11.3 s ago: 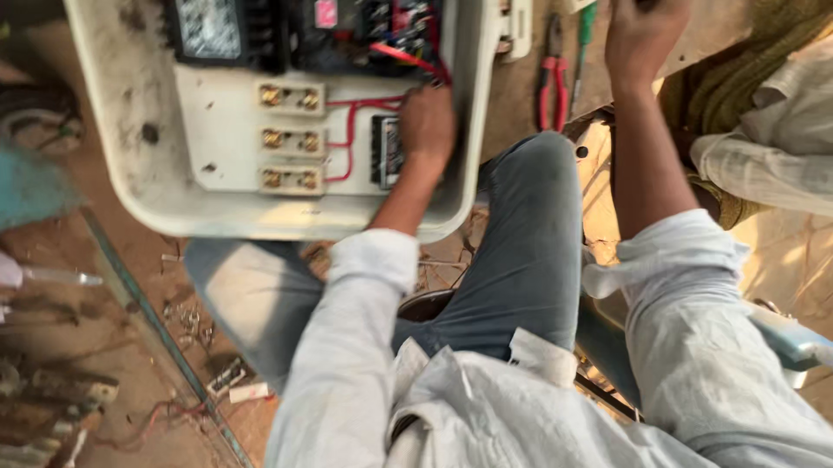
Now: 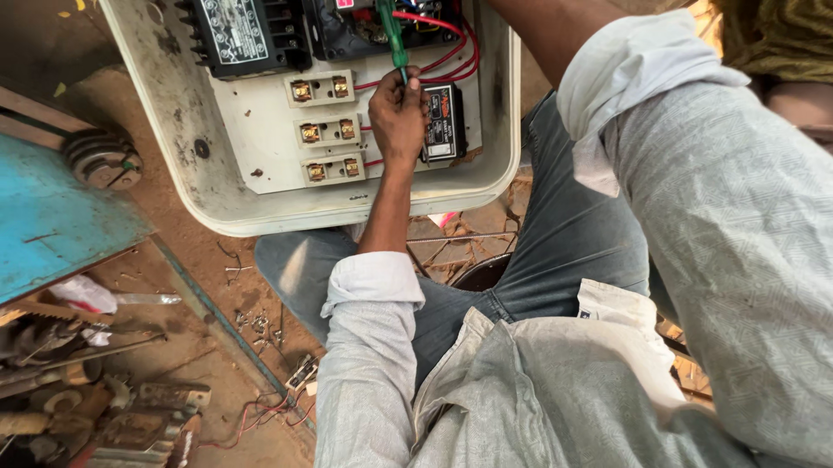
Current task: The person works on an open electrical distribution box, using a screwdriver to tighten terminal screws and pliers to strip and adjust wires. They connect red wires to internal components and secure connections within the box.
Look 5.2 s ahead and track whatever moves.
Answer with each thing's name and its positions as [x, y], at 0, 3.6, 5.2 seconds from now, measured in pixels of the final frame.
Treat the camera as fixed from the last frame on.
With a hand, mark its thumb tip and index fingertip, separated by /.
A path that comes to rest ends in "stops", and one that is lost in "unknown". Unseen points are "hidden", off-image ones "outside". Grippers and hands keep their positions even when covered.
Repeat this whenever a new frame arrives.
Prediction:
green-handled screwdriver: [398, 55] outside outside
left hand: [416, 80]/[419, 75] outside outside

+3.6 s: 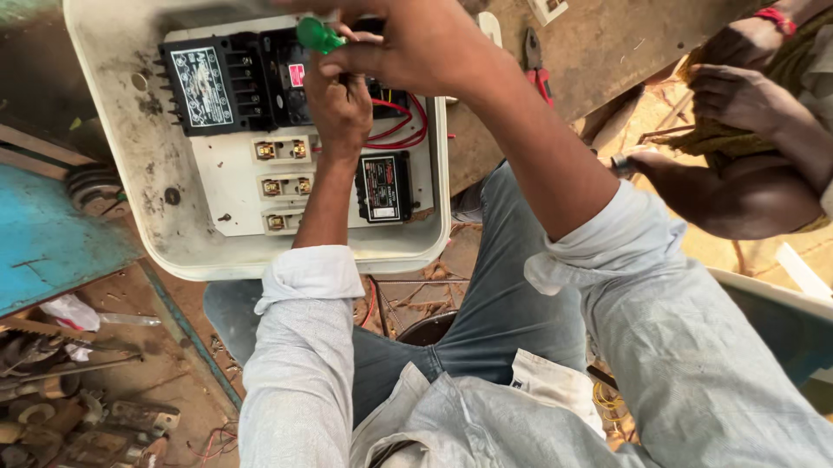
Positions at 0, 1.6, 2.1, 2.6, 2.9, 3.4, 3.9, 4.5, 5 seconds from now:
green-handled screwdriver: [321, 39] [344, 38] [353, 50] [345, 30] [351, 29] [362, 30] [358, 29] [349, 21] [362, 30]
red wires: [414, 127] [414, 127] [414, 127] [414, 127] [382, 85] [427, 98] [427, 103] [424, 106] [426, 99]
left hand: [349, 53]/[356, 39] [351, 63]/[348, 19] [327, 38]/[346, 37] [331, 29]/[312, 4] [311, 3]/outside [305, 13]/[334, 18] outside/[342, 31] outside/[338, 8] outside/[339, 33]
right hand: [337, 69]/[322, 14] [363, 32]/[369, 25] unknown

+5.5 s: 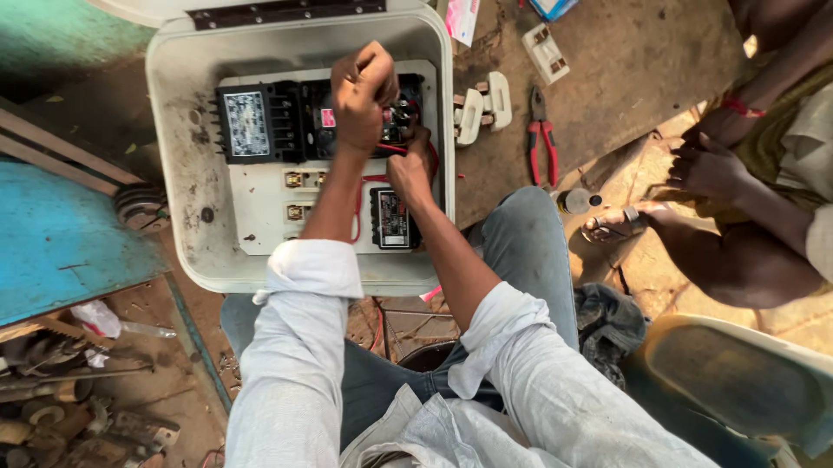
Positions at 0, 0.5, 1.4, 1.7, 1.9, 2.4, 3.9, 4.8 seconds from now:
green-handled screwdriver: [387, 96] [380, 88] [461, 237] [598, 114] [594, 95] [563, 104] stops
red wires: [429, 153] [434, 152] [411, 172] [419, 147] [428, 140] [406, 141] [401, 139] [415, 144]
left hand: [384, 57]/[388, 79] [363, 70]/[379, 76] [450, 218]/[463, 211] [405, 150]/[403, 148] [420, 161]/[420, 162] [425, 158]/[429, 164] [403, 154]/[404, 160] [418, 159]/[424, 164]
right hand: [398, 151]/[411, 125] [391, 151]/[414, 125] [478, 254]/[472, 240] [598, 125]/[602, 119] [592, 116]/[596, 104] [406, 96]/[405, 88] [405, 84]/[409, 81] [413, 101]/[400, 78]

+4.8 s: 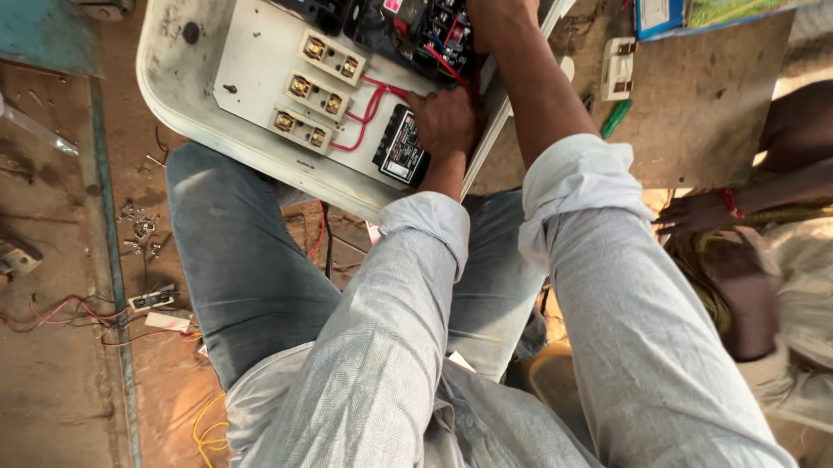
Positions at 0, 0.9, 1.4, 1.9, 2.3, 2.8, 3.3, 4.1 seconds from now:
red wires: [465, 86] [467, 85] [468, 86] [475, 92] [478, 94] [500, 98] [445, 100] [424, 89]
left hand: [461, 102]/[462, 111] [455, 90]/[457, 104] [476, 109]/[475, 117] [457, 100]/[455, 109] [459, 100]/[456, 97] [496, 77]/[484, 66] [416, 95]/[431, 88] [394, 88]/[403, 91]
right hand: [482, 43]/[484, 10] [485, 46]/[489, 13] [483, 48]/[489, 19] [517, 30]/[548, 4] [549, 111]/[552, 107] [550, 100]/[556, 96] [479, 99]/[479, 99] [443, 97]/[459, 107]

